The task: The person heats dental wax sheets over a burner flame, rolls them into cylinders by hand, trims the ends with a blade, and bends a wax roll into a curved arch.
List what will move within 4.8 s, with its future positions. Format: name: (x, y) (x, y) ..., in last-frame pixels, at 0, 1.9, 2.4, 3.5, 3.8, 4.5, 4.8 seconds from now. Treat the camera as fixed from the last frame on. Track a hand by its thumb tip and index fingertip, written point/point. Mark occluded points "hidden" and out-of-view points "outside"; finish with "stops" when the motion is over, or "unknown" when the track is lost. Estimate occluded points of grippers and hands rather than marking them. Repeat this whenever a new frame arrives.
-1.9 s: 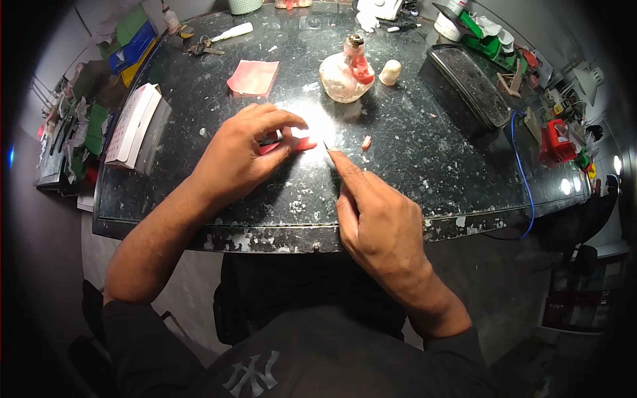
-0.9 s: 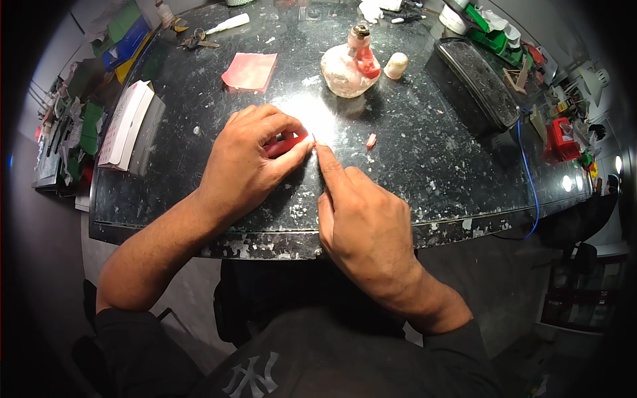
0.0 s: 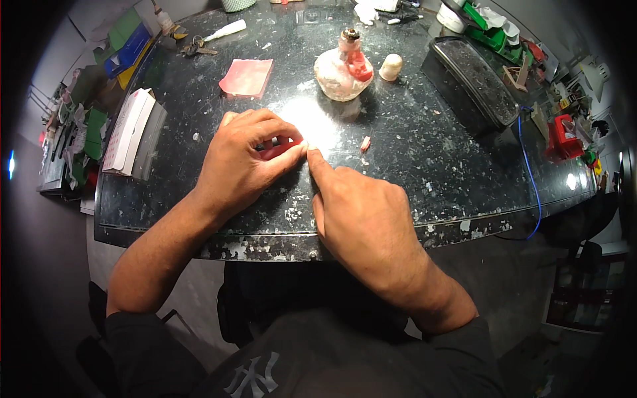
red wax roll: (274, 151) (250, 160) (250, 160) (243, 164) (249, 162) stops
left hand: (300, 153)/(294, 140) (239, 172)/(228, 158) (248, 170)/(238, 159) (228, 178)/(214, 172) (239, 180)/(224, 172) (230, 176)/(220, 171) (232, 173)/(222, 170)
right hand: (320, 193)/(318, 152) (267, 167)/(275, 152) (261, 169)/(271, 157) (254, 169)/(260, 156) (256, 171)/(264, 155) (263, 165)/(279, 153) (258, 166)/(273, 153)

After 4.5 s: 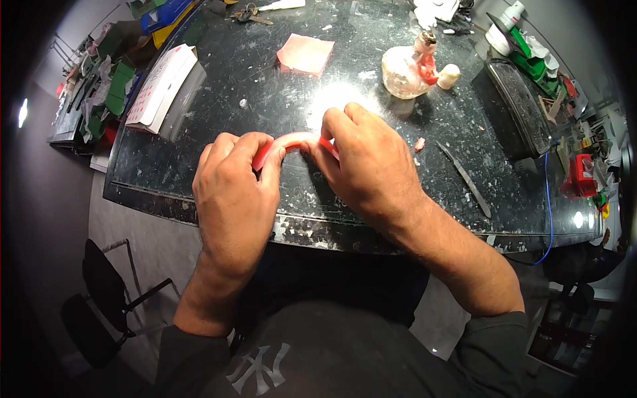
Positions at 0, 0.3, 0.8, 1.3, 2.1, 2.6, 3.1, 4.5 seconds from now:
red wax roll: (297, 138) (296, 138) (295, 139) (301, 141) (305, 137) (302, 139) (310, 141) hidden
left hand: (275, 151)/(265, 143) (279, 148)/(267, 143) (290, 144)/(270, 149) (269, 178)/(259, 169) (281, 162)/(281, 140) (305, 173)/(290, 113) (309, 181)/(306, 116) (341, 148)/(328, 98)
right hand: (313, 146)/(332, 136) (308, 145)/(326, 135) (303, 140)/(318, 137) (329, 168)/(343, 159) (324, 156)/(343, 152) (329, 176)/(329, 138) (329, 186)/(329, 139) (411, 155)/(409, 152)

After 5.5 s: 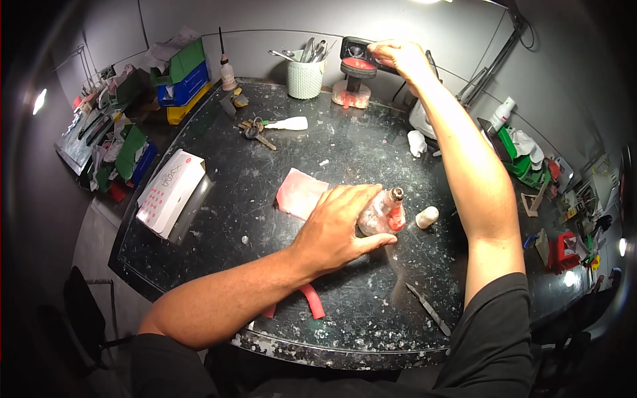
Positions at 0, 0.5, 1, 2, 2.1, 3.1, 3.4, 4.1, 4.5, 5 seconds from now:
pink wax sheet: (301, 194) (302, 184) (388, 274) (382, 287) (378, 286) (482, 210) (456, 168) (443, 213) (435, 214) (430, 209)
left hand: (390, 245)/(377, 186) (310, 196)/(276, 160) (363, 255)/(371, 226) (394, 249)/(371, 267) (385, 247)/(360, 277) (290, 125)/(286, 144) (269, 128)/(268, 121) (295, 149)/(297, 128) (302, 156)/(306, 138) (303, 156)/(308, 139)
right hand: (375, 48)/(370, 48) (501, 131)/(490, 126) (416, 271)/(424, 250) (410, 271)/(398, 264) (404, 273)/(391, 268) (495, 209)/(476, 191) (480, 170)/(486, 153) (460, 204)/(471, 201) (453, 204)/(464, 200) (448, 201)/(458, 195)

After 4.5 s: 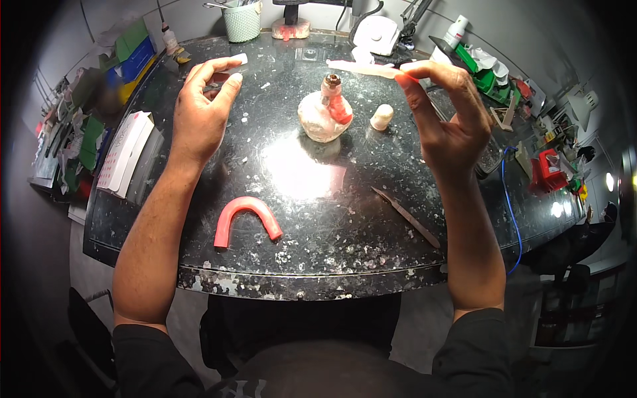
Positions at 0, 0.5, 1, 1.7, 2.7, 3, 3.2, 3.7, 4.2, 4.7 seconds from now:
pink wax sheet: (365, 69) (362, 70) (362, 73) (358, 72) (343, 69) (341, 69) (341, 68) (333, 68) (328, 71) (323, 68)
right hand: (398, 79)/(408, 70) (393, 80)/(401, 71) (391, 80)/(397, 70) (388, 78)/(394, 70) (373, 73)/(376, 65) (376, 73)/(379, 65) (377, 75)/(382, 67) (367, 73)/(372, 65) (360, 75)/(362, 65) (364, 76)/(369, 66)

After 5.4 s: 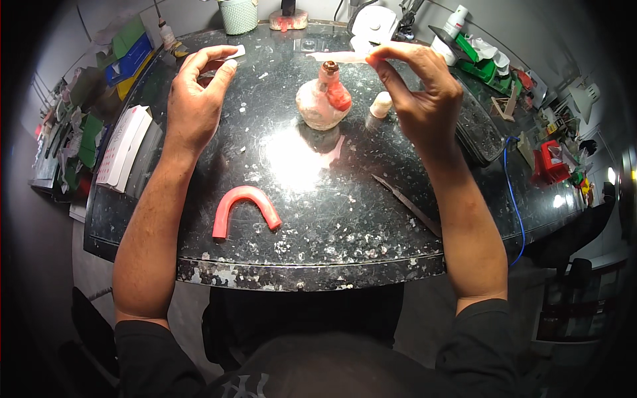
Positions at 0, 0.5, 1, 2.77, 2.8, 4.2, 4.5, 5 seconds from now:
red wax roll: (246, 192) (246, 192) (246, 192) (247, 191) (246, 192) (214, 128) stops
pink wax sheet: (339, 58) (353, 54) (363, 61) (344, 205) (343, 206) (335, 201) (337, 192) (329, 191)
right hand: (372, 61)/(376, 53) (388, 62)/(393, 53) (391, 66)/(396, 57) (356, 197)/(351, 168) (355, 197)/(349, 168) (358, 203)/(343, 161) (352, 193)/(335, 159) (337, 167)/(334, 155)

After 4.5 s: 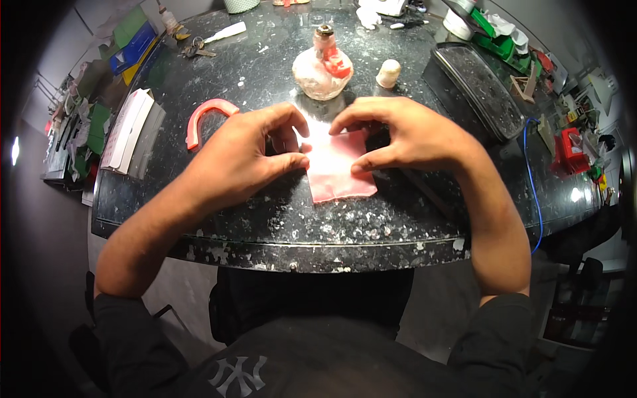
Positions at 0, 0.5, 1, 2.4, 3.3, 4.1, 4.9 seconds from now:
pink wax sheet: (339, 166) (331, 164) (318, 148) (323, 153) stops
left hand: (311, 171)/(302, 138) (303, 165)/(302, 130) (291, 139)/(294, 115) (289, 152)/(298, 125) (290, 152)/(311, 126) (287, 154)/(295, 121) (284, 157)/(313, 126)
right hand: (356, 167)/(338, 130) (339, 139)/(336, 125) (339, 131)/(332, 114) (344, 142)/(335, 127) (356, 144)/(342, 126) (349, 151)/(334, 128) (353, 151)/(342, 136)

